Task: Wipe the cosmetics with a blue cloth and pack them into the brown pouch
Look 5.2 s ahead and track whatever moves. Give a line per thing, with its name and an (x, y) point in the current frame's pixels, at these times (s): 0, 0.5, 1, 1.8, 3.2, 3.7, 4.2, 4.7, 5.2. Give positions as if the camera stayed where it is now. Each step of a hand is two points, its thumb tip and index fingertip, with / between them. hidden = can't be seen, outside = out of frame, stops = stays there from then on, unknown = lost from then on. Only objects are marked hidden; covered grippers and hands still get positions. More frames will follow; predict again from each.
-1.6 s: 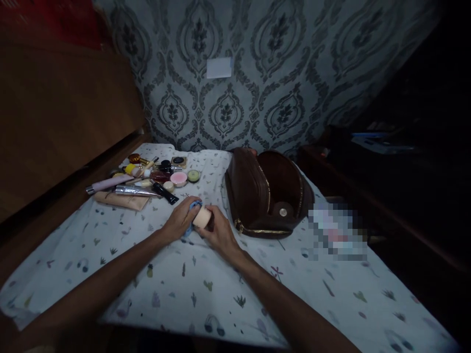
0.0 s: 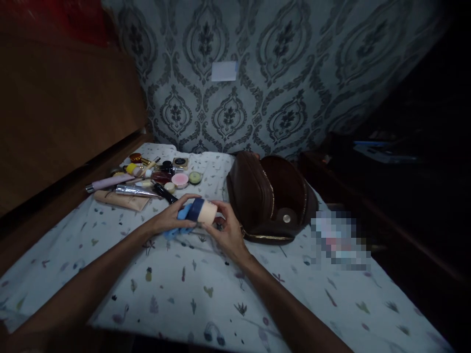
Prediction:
blue cloth: (181, 218) (181, 221) (182, 216) (181, 218) (184, 219) (187, 217) (189, 214) (196, 215) (188, 211)
left hand: (196, 224)/(200, 198) (196, 215)/(195, 207) (199, 223)/(197, 204) (198, 218)/(197, 202) (200, 224)/(203, 201) (196, 209)/(197, 188) (199, 214)/(205, 206) (208, 228)/(205, 196) (201, 214)/(203, 205)
right hand: (203, 223)/(211, 204) (202, 223)/(209, 203) (211, 213)/(211, 201) (204, 221)/(211, 202) (205, 218)/(204, 212) (211, 213)/(205, 214) (203, 221)/(201, 212) (210, 214)/(202, 210) (213, 213)/(210, 205)

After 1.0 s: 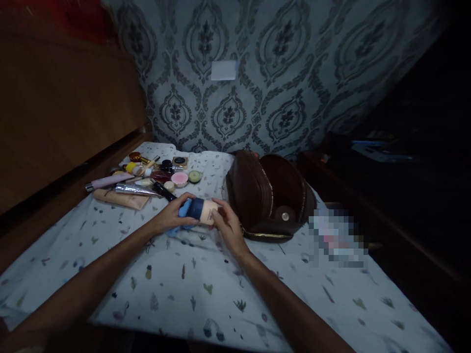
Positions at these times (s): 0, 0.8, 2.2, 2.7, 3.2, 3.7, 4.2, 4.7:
blue cloth: (182, 215) (181, 216) (184, 217) (187, 215) (189, 212) (196, 214) (188, 209) (190, 212)
left hand: (199, 221)/(197, 202) (197, 217)/(197, 200) (200, 222)/(202, 200) (196, 207)/(197, 187) (199, 212)/(204, 204) (207, 226)/(205, 194) (200, 212)/(203, 203) (206, 221)/(205, 196)
right hand: (211, 211)/(211, 200) (204, 219)/(211, 200) (205, 216)/(204, 211) (210, 211)/(205, 212) (203, 219)/(201, 210) (210, 212)/(202, 208) (212, 211)/(210, 204) (208, 216)/(214, 202)

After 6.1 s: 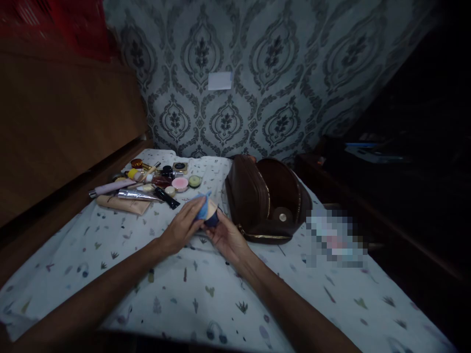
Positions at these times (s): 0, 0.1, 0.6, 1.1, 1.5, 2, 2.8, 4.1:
blue cloth: (202, 209) (199, 210) (194, 222) (191, 240) (194, 247) (202, 226) (250, 214) (252, 217)
cream jar with navy lid: (211, 214) (210, 213) (208, 210) (203, 221) (203, 224) (223, 209) (268, 184) (252, 188)
left hand: (202, 219)/(208, 199) (201, 217)/(206, 197) (196, 206)/(201, 198) (193, 203)/(205, 212) (195, 204)/(198, 219) (216, 196)/(211, 198) (254, 198)/(267, 189) (253, 201)/(266, 188)
right hand: (216, 210)/(211, 208) (215, 212)/(211, 209) (204, 220)/(213, 206) (195, 230)/(203, 208) (192, 236)/(201, 207) (209, 220)/(224, 190) (263, 195)/(269, 178) (248, 184)/(252, 181)

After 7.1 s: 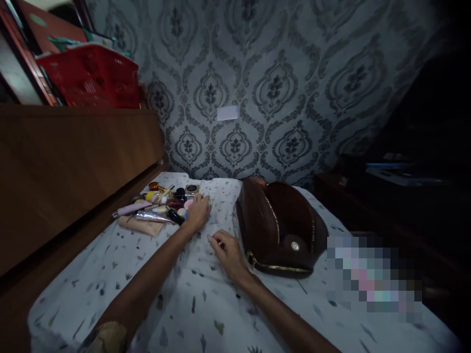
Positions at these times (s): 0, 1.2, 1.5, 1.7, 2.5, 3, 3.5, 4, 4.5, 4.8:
blue cloth: (184, 213) hidden hidden (153, 189) (191, 239) (220, 235) (203, 245) (203, 256) (200, 254) (204, 251)
red jar with gold lid: (154, 185) (155, 182) (155, 181) (159, 174) (215, 244) (222, 248) (217, 241) (217, 241) (221, 240) (222, 240)
right hand: (210, 237)/(216, 251) (213, 238)/(218, 253) (214, 238)/(219, 252) (215, 238)/(219, 252) (207, 253)/(214, 232) (214, 250)/(216, 243) (210, 248)/(213, 234) (208, 252)/(212, 231) (209, 248)/(217, 229) (210, 248)/(221, 234)

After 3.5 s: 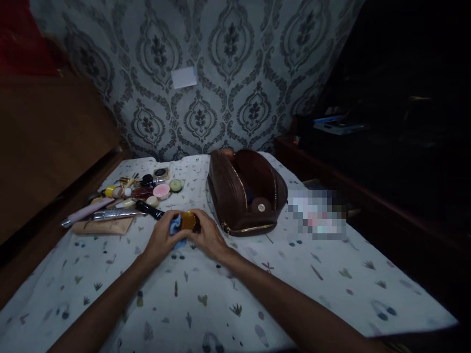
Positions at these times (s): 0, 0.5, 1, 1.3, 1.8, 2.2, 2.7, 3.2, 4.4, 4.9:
blue cloth: (176, 229) (176, 241) (173, 239) (175, 237) (170, 236) (177, 238) (170, 240) (179, 242) hidden (178, 250)
red jar with gold lid: (190, 222) (185, 222) (190, 220) (190, 220) (179, 231) (178, 218) (172, 222) (178, 222) (190, 228) (209, 232)
left hand: (189, 227)/(183, 216) (184, 226)/(185, 211) (181, 221)/(174, 218) (179, 226)/(181, 223) (178, 219)/(182, 219) (188, 234)/(185, 205) (180, 224)/(182, 207) (182, 223)/(184, 208) unknown
right hand: (183, 230)/(185, 216) (181, 235)/(183, 213) (182, 231)/(189, 209) (184, 230)/(193, 214) (180, 242)/(179, 222) (180, 226)/(184, 209) (179, 232)/(181, 212) (181, 233)/(185, 209) (175, 240)/(183, 217) (172, 243)/(184, 221)

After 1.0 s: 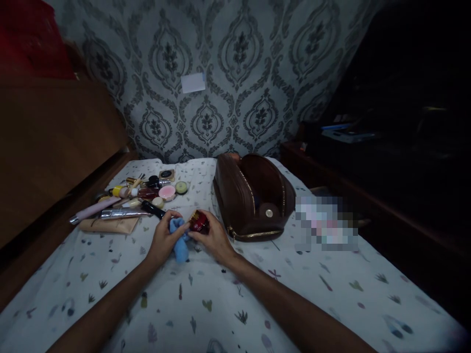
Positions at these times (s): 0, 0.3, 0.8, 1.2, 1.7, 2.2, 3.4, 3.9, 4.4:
blue cloth: (179, 241) (181, 239) (176, 237) (183, 240) (176, 242) (185, 244) hidden (185, 252) (183, 247)
red jar with gold lid: (199, 223) (201, 222) (191, 233) (194, 220) (189, 222) (196, 222) (191, 230) (195, 231) (192, 225)
left hand: (188, 223)/(181, 220) (186, 228)/(188, 225) (185, 221)/(188, 221) (195, 236)/(192, 207) (187, 226)/(189, 209) (189, 225)/(190, 211) unknown
right hand: (188, 233)/(195, 211) (189, 233)/(199, 217) (186, 244)/(185, 224) (187, 228)/(191, 211) (185, 234)/(188, 214) (188, 235)/(191, 212) (181, 242)/(190, 219) (179, 245)/(190, 224) (189, 238)/(192, 212)

